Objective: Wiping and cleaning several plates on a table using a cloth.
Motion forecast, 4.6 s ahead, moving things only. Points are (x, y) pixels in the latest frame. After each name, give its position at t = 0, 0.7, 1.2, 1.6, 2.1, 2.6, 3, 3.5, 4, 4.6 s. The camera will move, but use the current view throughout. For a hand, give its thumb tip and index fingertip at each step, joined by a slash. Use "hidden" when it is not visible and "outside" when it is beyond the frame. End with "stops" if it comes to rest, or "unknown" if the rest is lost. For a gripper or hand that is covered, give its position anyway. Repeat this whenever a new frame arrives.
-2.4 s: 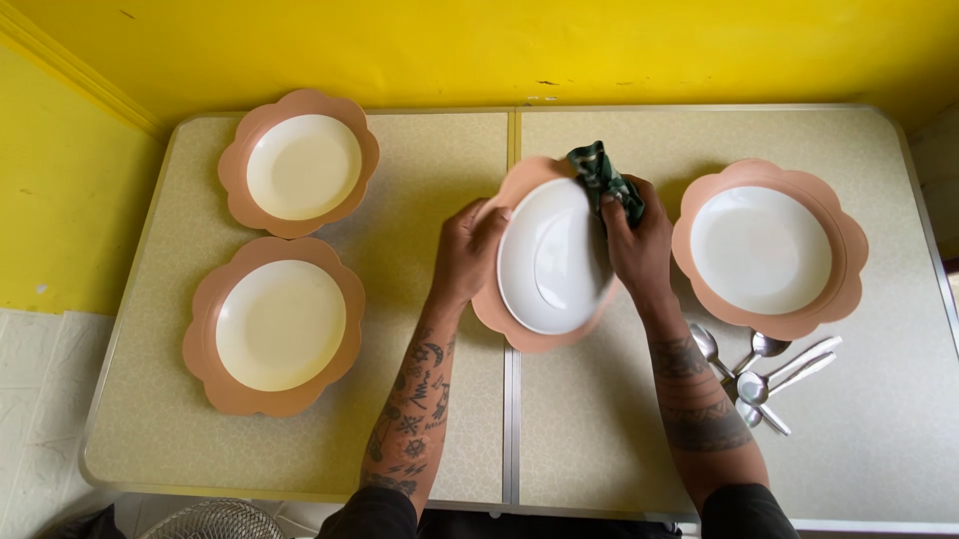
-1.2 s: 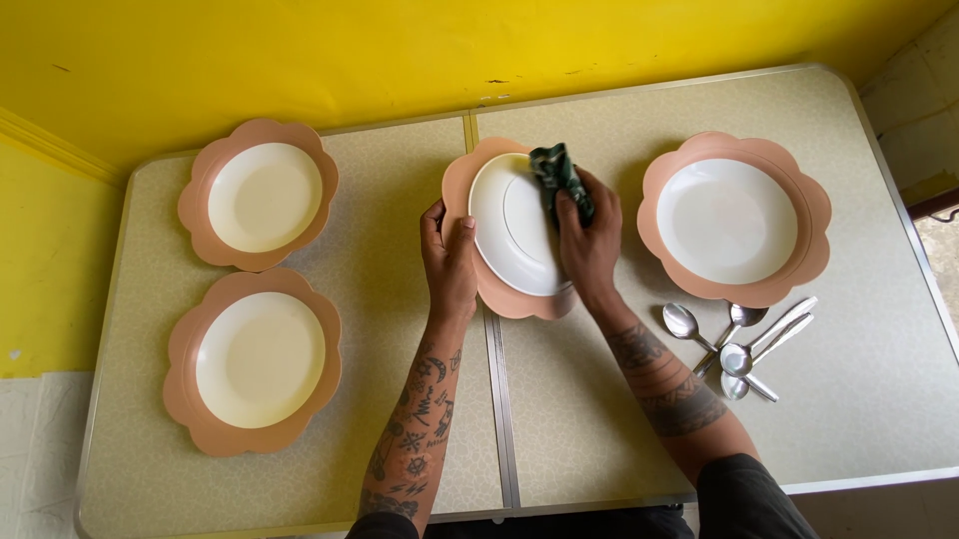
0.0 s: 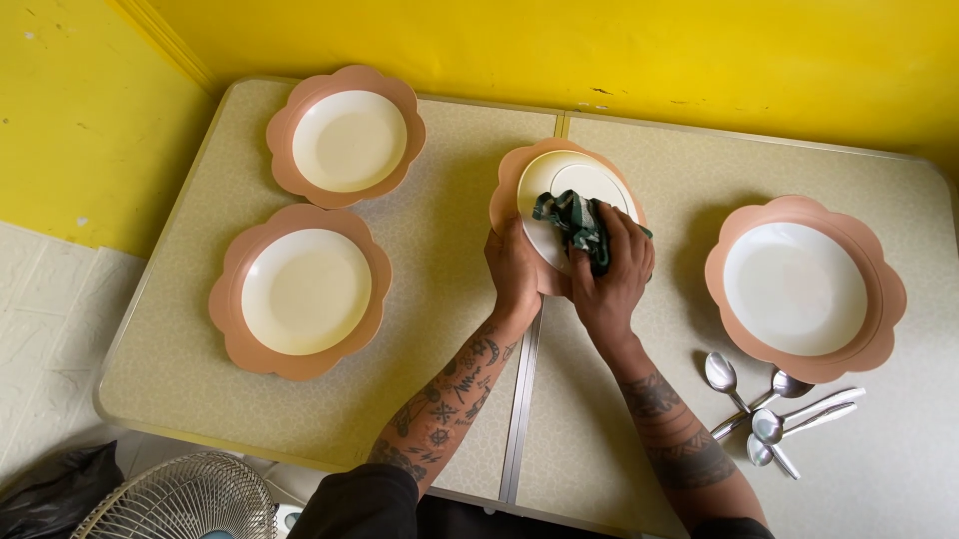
white plate with pink scalloped rim: (568, 214) (589, 210) (647, 227) (844, 287) (849, 292) outside outside outside (868, 234) (868, 234)
white plate with pink scalloped rim: (802, 287) (802, 287) (802, 287) (802, 287) (802, 287) (899, 299) outside (811, 247) (568, 271) (577, 266)
dark green patterned cloth: (578, 225) (557, 244) (684, 209) (894, 252) outside outside outside outside (682, 232) (615, 218)
left hand: (513, 214)/(530, 208) (503, 220)/(512, 205) (537, 209)/(543, 195) (663, 286)/(658, 274) (659, 306)/(687, 295) (737, 301)/(761, 285) (816, 306)/(844, 304) (707, 295)/(712, 254) (493, 243)/(520, 238) (506, 241)/(525, 233)
right hand: (577, 247)/(600, 209) (566, 267)/(599, 218) (673, 231)/(702, 191) (884, 257)/(884, 236) (924, 320)/outside outside outside (932, 295)/outside (645, 267)/(655, 239) (611, 234)/(637, 211)

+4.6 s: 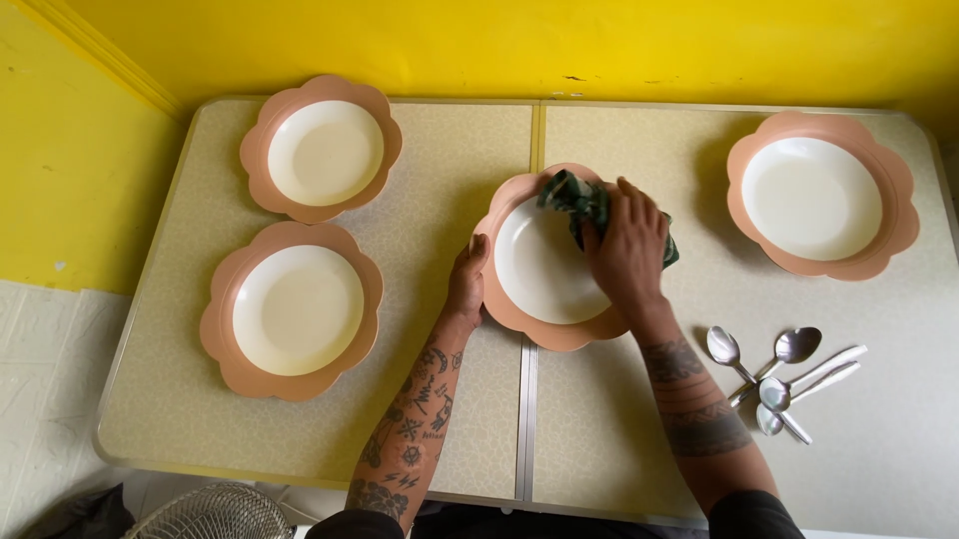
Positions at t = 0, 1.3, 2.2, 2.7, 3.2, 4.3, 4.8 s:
white plate with pink scalloped rim: (559, 258) (569, 238) (579, 253) (570, 251) (560, 262) stops
dark green patterned cloth: (589, 207) (541, 227) (584, 234) (549, 234) (533, 229) (544, 232) (557, 227)
left hand: (482, 235)/(502, 226) (505, 166)/(537, 168) (517, 202)/(535, 194) (500, 198)/(514, 187) (486, 194)/(515, 187) (499, 197)/(537, 187) (510, 206)/(532, 194)
right hand: (587, 223)/(611, 198) (536, 240)/(537, 207) (585, 241)/(601, 208) (543, 251)/(545, 208) (525, 262)/(534, 214) (537, 257)/(544, 210) (547, 248)/(567, 209)

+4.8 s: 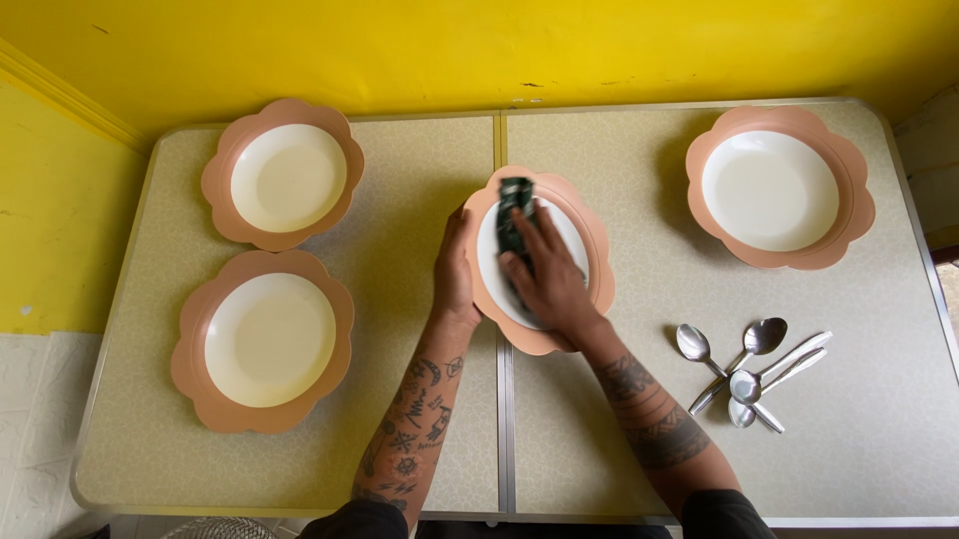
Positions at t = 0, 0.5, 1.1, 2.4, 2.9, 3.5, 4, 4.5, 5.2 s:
white plate with pink scalloped rim: (536, 260) (536, 249) (523, 249) (552, 242) (527, 260) (549, 250) (535, 273) (552, 247) (537, 269)
dark green patterned cloth: (517, 229) (527, 220) (481, 236) (539, 209) (488, 236) (544, 208) (477, 255) (523, 217) (486, 243)
left hand: (464, 214)/(488, 198) (454, 209)/(482, 189) (424, 204)/(463, 185) (475, 220)/(485, 196) (431, 209)/(469, 203) (481, 219)/(501, 194) (436, 201)/(477, 204) (476, 210)/(508, 191) (429, 206)/(470, 203)
right hand: (509, 252)/(524, 209) (522, 241)/(528, 200) (476, 274)/(477, 224) (532, 230)/(538, 190) (491, 263)/(495, 216) (537, 230)/(565, 184) (478, 291)/(477, 239) (522, 243)/(530, 196) (479, 282)/(490, 225)

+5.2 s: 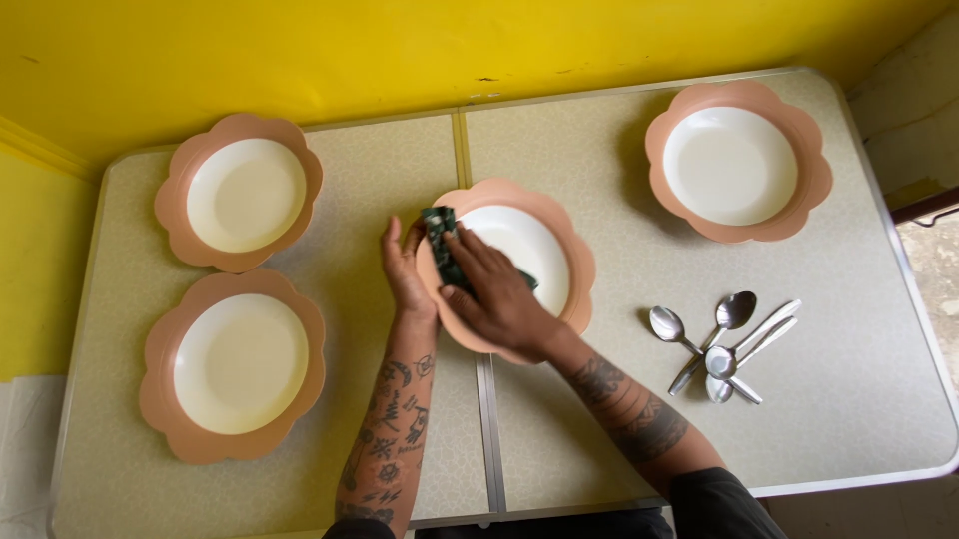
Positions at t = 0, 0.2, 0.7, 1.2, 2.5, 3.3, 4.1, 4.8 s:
white plate with pink scalloped rim: (505, 271) (498, 271) (525, 253) (496, 247) (511, 249) (498, 286) (495, 264) (502, 254)
dark green patterned cloth: (450, 252) (448, 257) (515, 206) (452, 247) (477, 235) (454, 264) (443, 269) (485, 231)
left hand: (389, 220)/(431, 212) (388, 220)/(437, 204) (449, 232)/(461, 196) (402, 223)/(431, 188) (428, 223)/(459, 204) (403, 221)/(450, 211) (412, 222)/(428, 197) (436, 222)/(439, 190)
right hand: (447, 291)/(452, 233) (450, 287)/(454, 228) (513, 225)/(534, 175) (454, 278)/(454, 224) (474, 257)/(483, 207) (446, 301)/(452, 238) (458, 292)/(448, 241) (481, 252)/(484, 206)

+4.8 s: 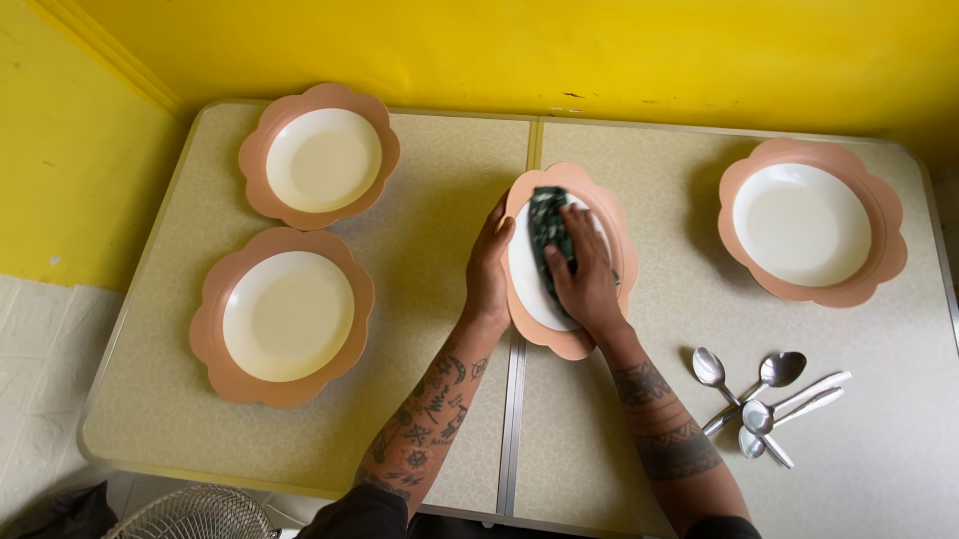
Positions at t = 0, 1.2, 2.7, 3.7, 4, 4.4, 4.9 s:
white plate with pink scalloped rim: (566, 260) (582, 271) (577, 278) (571, 281) (563, 291) (587, 275) (598, 266)
dark green patterned cloth: (551, 235) (586, 228) (539, 251) (572, 235) (519, 269) (567, 240) (600, 226)
left hand: (511, 216)/(518, 187) (547, 227)/(547, 192) (477, 216)/(535, 197) (509, 220)/(534, 217) (485, 207)/(529, 218) (542, 238)/(553, 213) (530, 229)/(537, 210)
right hand: (543, 255)/(556, 212) (577, 238)/(589, 205) (526, 282)/(545, 235) (561, 262)/(579, 223) (509, 305)/(518, 251) (560, 266)/(575, 221) (587, 247)/(604, 207)

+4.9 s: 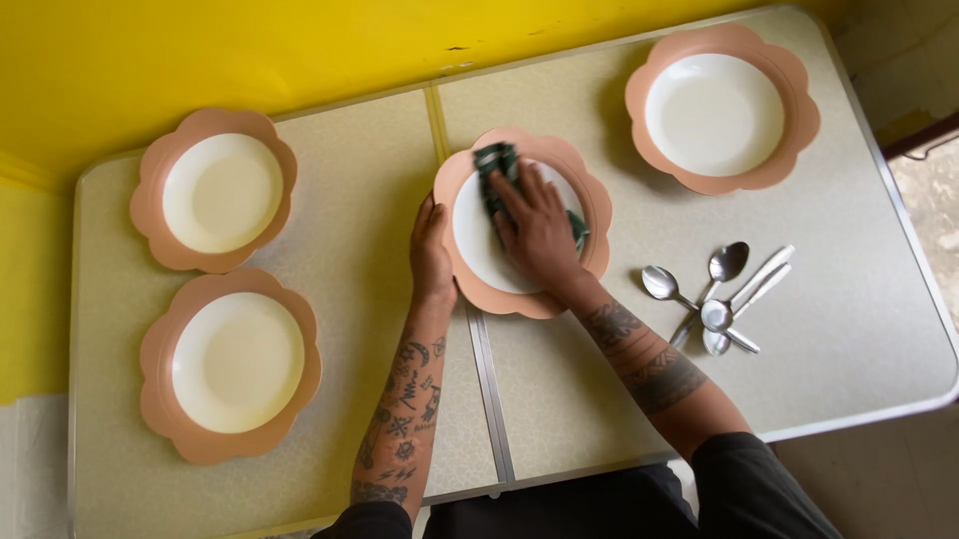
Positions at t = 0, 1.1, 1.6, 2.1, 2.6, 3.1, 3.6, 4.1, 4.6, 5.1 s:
dark green patterned cloth: (506, 183) (489, 211) (477, 207) (478, 200) (477, 204) (460, 187) (465, 203) (470, 196) (499, 191) (480, 212)
left hand: (440, 207)/(444, 186) (446, 208)/(445, 193) (423, 206)/(427, 207) (436, 242)/(431, 251) (427, 192)/(428, 190) (436, 244)/(418, 240) (429, 195)/(426, 191) (433, 212)/(431, 213) (442, 220)/(438, 226) (439, 199)/(427, 194)
right hand: (501, 208)/(504, 164) (489, 233)/(477, 192) (477, 235)/(464, 197) (480, 221)/(466, 179) (475, 231)/(457, 193) (457, 214)/(441, 171) (466, 229)/(446, 190) (468, 220)/(454, 177) (494, 218)/(486, 178) (478, 238)/(463, 200)

